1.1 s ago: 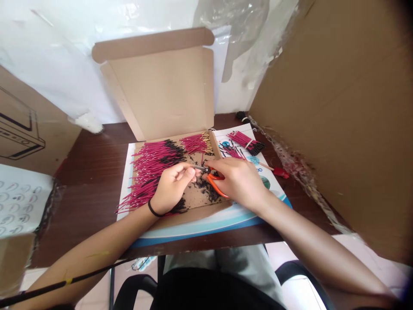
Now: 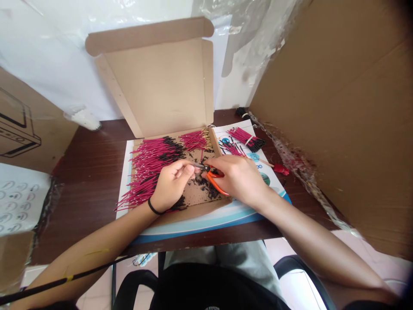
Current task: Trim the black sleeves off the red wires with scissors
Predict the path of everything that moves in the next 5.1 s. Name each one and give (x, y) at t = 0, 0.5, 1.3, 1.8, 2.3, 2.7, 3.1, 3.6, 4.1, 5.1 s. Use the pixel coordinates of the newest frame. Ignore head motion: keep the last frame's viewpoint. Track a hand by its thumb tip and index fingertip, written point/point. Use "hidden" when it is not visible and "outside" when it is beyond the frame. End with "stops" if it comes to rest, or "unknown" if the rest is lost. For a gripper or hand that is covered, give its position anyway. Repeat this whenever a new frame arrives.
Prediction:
orange-handled cutters: (213, 176) (213, 172) (213, 174) (212, 176) (211, 177) (211, 174) (212, 175) (212, 175) (214, 174) (231, 151)
red wire with black sleeve: (192, 166) (192, 164) (192, 166) (192, 167) (193, 168) (191, 166) (191, 166) (191, 167) (193, 169) (225, 142)
left hand: (197, 165)/(198, 170) (194, 164)/(199, 168) (193, 165)/(197, 168) (197, 165)/(195, 170) (197, 167)/(197, 172) (194, 165)/(196, 169) (193, 165)/(196, 168) (193, 164)/(198, 170) (194, 166)/(198, 169) (161, 147)/(163, 154)
right hand: (207, 171)/(205, 167) (214, 167)/(206, 160) (208, 168)/(204, 160) (204, 173)/(202, 166) (206, 171)/(203, 166) (204, 171)/(204, 163) (203, 173)/(202, 163) (206, 171)/(203, 162) (206, 168)/(206, 163) (233, 147)/(225, 139)

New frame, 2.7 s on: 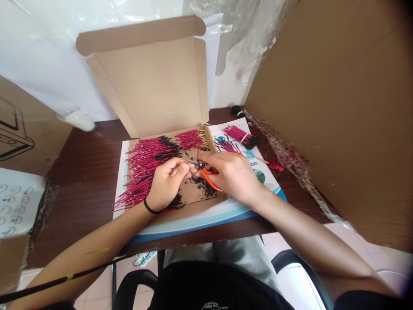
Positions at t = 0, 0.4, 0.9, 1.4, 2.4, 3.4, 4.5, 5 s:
orange-handled cutters: (206, 172) (208, 173) (207, 173) (209, 171) (226, 149) (222, 156) (219, 161) (218, 162)
red wire with black sleeve: (187, 164) (187, 165) (186, 165) (188, 167) (220, 140) hidden hidden hidden
left hand: (189, 164)/(192, 167) (188, 163)/(192, 167) (188, 163)/(194, 169) (189, 165)/(194, 167) (156, 146)/(158, 153) (174, 168)/(176, 172) (166, 151)/(165, 147) (163, 154)/(174, 152)
right hand: (199, 169)/(199, 161) (198, 171)/(198, 161) (201, 169)/(198, 161) (201, 166)/(201, 161) (227, 145)/(220, 137) (219, 153)/(217, 144) (215, 158)/(212, 149) (215, 159)/(211, 151)

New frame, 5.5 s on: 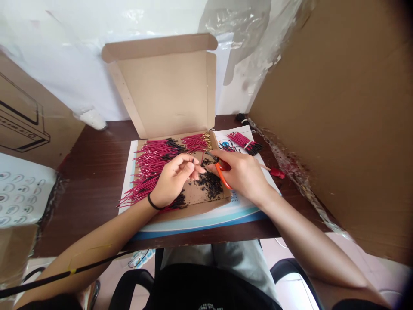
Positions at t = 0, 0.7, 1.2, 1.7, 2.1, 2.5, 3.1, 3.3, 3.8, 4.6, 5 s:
orange-handled cutters: (221, 169) (214, 173) (212, 174) (213, 176) (213, 176) (213, 173) (212, 175) (217, 171) (213, 176) (212, 176) (214, 173)
right hand: (214, 164)/(209, 152) (212, 169)/(202, 157) (205, 169)/(203, 164) (206, 172)/(203, 166) (208, 171)/(205, 168) (208, 168)/(204, 159) (210, 169)/(205, 165) (213, 166)/(207, 158) (209, 171)/(204, 163) (208, 171)/(204, 166) (211, 168)/(205, 160)

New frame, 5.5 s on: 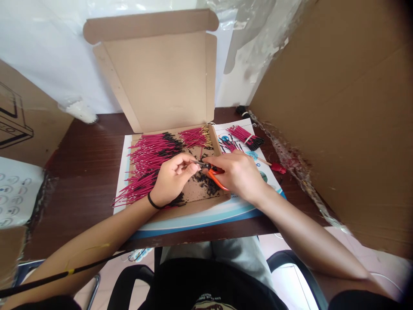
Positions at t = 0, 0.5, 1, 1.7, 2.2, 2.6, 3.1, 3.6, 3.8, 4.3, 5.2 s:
right hand: (207, 167)/(204, 163) (209, 165)/(203, 156) (208, 167)/(203, 162) (207, 166)/(204, 163) (211, 164)/(207, 157) (212, 166)/(207, 163) (210, 165)/(206, 159) (207, 168)/(205, 164) (208, 167)/(206, 164) (210, 164)/(207, 161) (200, 178)/(193, 164)

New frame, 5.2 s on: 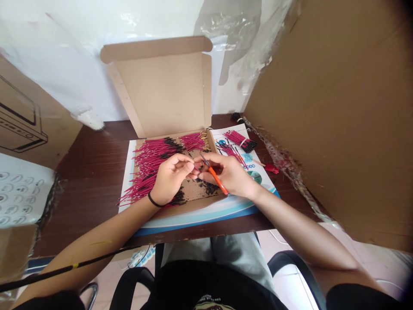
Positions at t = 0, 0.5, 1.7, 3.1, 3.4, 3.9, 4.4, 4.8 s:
red wire with black sleeve: (193, 165) (180, 156) (193, 164) stops
left hand: (195, 163)/(192, 163) (184, 157)/(183, 168) (195, 165)/(195, 165) (195, 167)/(196, 167) (196, 168)/(196, 169) (195, 166)/(192, 165) stops
right hand: (199, 176)/(192, 164) (200, 173)/(195, 159) (202, 168)/(200, 155) (203, 171)/(202, 165) (207, 168)/(205, 167) (205, 167)/(202, 163) stops

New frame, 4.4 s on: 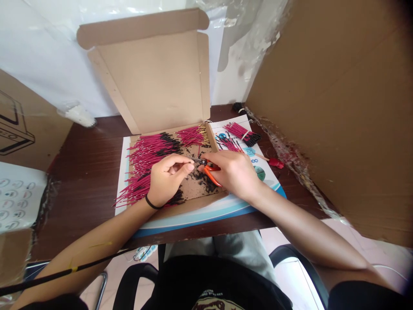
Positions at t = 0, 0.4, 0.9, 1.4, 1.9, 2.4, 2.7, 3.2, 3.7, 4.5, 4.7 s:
orange-handled cutters: (208, 169) (209, 171) (209, 169) (212, 167) (212, 168) (213, 169) (209, 176) (231, 148) (225, 154) stops
red wire with black sleeve: (190, 163) (189, 162) (188, 160) (190, 161) (189, 169) (188, 164) (194, 168) (223, 145) hidden hidden hidden
left hand: (193, 164)/(191, 164) (193, 162)/(190, 163) (194, 159)/(194, 163) (192, 161)/(193, 161) (188, 156)/(184, 160) (192, 164)/(187, 164) (198, 171)/(193, 170) (157, 138)/(160, 154) (169, 156)/(172, 158) stops
right hand: (204, 164)/(202, 159) (203, 165)/(201, 161) (203, 164)/(200, 157) (207, 162)/(200, 150) (206, 164)/(199, 155) (198, 170)/(194, 155) (194, 179)/(188, 159) (236, 144)/(228, 134) (223, 150)/(221, 142) stops

